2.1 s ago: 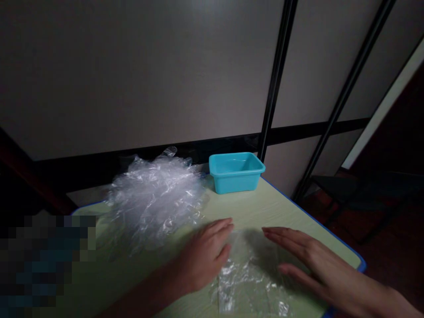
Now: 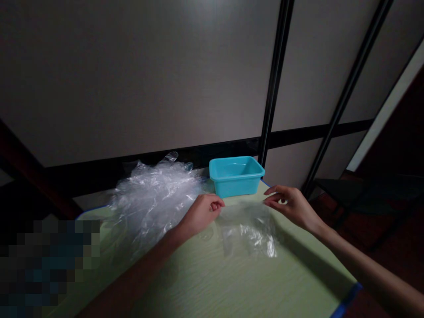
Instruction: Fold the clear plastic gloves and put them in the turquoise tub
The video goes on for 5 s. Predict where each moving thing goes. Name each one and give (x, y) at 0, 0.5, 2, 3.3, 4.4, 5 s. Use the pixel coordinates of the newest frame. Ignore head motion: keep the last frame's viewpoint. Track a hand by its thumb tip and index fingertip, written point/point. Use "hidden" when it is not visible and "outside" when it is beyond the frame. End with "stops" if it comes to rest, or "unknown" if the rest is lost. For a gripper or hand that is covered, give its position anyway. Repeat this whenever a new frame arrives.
clear plastic glove: (248, 226) (252, 230) (240, 258) (235, 253) (235, 243) (226, 247)
left hand: (218, 209)/(225, 210) (216, 227)/(220, 233) (217, 274)/(227, 268) (228, 286)/(241, 287) (214, 233)/(213, 234) (205, 266)/(220, 242)
right hand: (265, 200)/(264, 197) (286, 276)/(259, 264) (257, 276)/(259, 280) (272, 268)/(257, 261) (250, 222)/(244, 209) (233, 262)/(217, 236)

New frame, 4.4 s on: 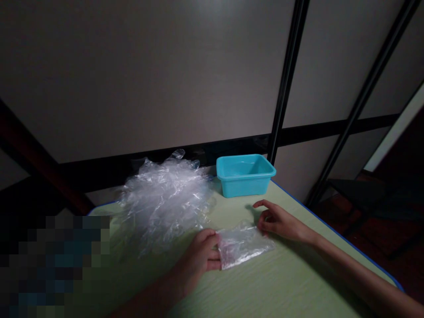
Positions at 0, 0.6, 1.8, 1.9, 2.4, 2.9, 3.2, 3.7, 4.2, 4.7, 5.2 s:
clear plastic glove: (244, 246) (234, 251) (240, 250) (241, 251) (258, 243) (259, 241) (258, 241) (256, 245) stops
left hand: (222, 235)/(220, 236) (212, 269)/(228, 245) (216, 279)/(229, 247) (217, 278)/(230, 246) (246, 281)/(255, 260) (240, 270)/(253, 272) (234, 273)/(253, 272) (227, 284)/(253, 277) (230, 278)/(250, 278) (244, 285)/(256, 273) (247, 267)/(256, 272)
right hand: (259, 225)/(253, 210) (242, 268)/(225, 238) (270, 257)/(255, 226) (271, 251)/(256, 223) (273, 249)/(264, 246) (282, 283)/(281, 290) (289, 283)/(282, 285) (295, 283)/(285, 285) (284, 281)/(290, 295) (283, 277)/(281, 285) (276, 271)/(264, 264)

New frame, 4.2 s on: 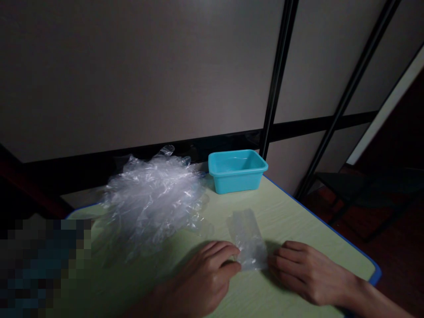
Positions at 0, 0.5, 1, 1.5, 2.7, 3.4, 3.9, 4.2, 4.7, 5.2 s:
clear plastic glove: (248, 240) (247, 240) (249, 241) (244, 229) (239, 231) (244, 233) (245, 233) (243, 234) (242, 230) (240, 232)
left hand: (224, 275)/(244, 273) (238, 280)/(249, 268) (241, 262)/(250, 266) (238, 234)/(235, 221) (225, 234)/(224, 217) (251, 281)/(246, 229) unknown
right hand: (277, 273)/(282, 286) (276, 269)/(274, 277) (269, 264)/(258, 258) (255, 224)/(258, 224) (243, 257)/(235, 216) (243, 260)/(234, 219) (245, 263)/(234, 220) (249, 261)/(239, 214) (257, 236)/(253, 241) (248, 216)/(247, 214)

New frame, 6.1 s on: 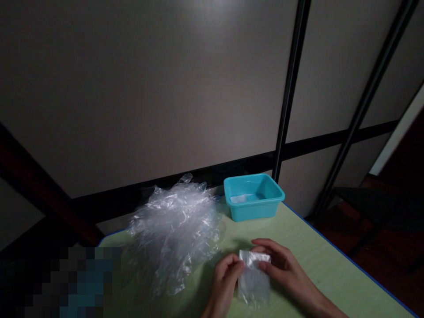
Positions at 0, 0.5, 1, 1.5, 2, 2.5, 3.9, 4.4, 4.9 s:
clear plastic glove: (254, 277) (252, 254) (265, 200) (256, 194) (258, 220) (258, 221) hidden hidden (259, 220)
turquoise plastic tub: (253, 196) (253, 196) (251, 197) (257, 203) (264, 224) (258, 219) (258, 216) stops
left hand: (245, 262)/(242, 271) (242, 242)/(242, 248) (231, 199)/(225, 201) (231, 219)/(230, 213) (231, 240)/(234, 231) (234, 236)/(235, 228) (235, 234)/(233, 228) stops
right hand: (259, 263)/(253, 245) (260, 259)/(249, 255) (270, 197)/(268, 203) (259, 187)/(256, 191) (260, 211)/(253, 214) (261, 211)/(260, 206) unknown

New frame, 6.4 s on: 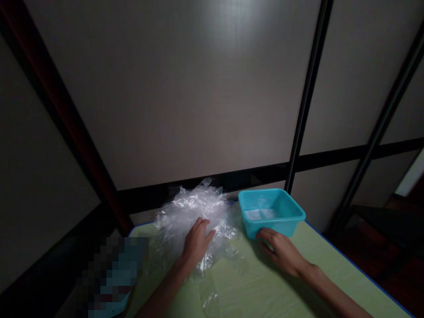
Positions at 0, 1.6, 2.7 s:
clear plastic glove: (202, 243) (246, 278) (266, 280)
left hand: (213, 231)/(214, 227) (239, 240)/(245, 241) (232, 247)/(221, 237)
right hand: (265, 243)/(255, 242) (274, 256)/(266, 229) (303, 259)/(294, 237)

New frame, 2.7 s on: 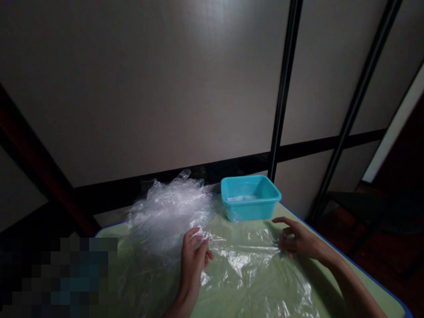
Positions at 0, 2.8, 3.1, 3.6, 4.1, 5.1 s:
clear plastic glove: (245, 269) (256, 276) (255, 274) (256, 274) (260, 279) (264, 288)
left hand: (210, 239)/(200, 230) outside/(281, 299) (260, 307)/(270, 288) outside/(274, 295) outside/(263, 264) (219, 289)/(218, 252)
right hand: (282, 243)/(274, 224) (269, 244)/(265, 231) (254, 241)/(246, 229) (262, 228)/(257, 225) (261, 235)/(250, 230) (252, 247)/(244, 224)

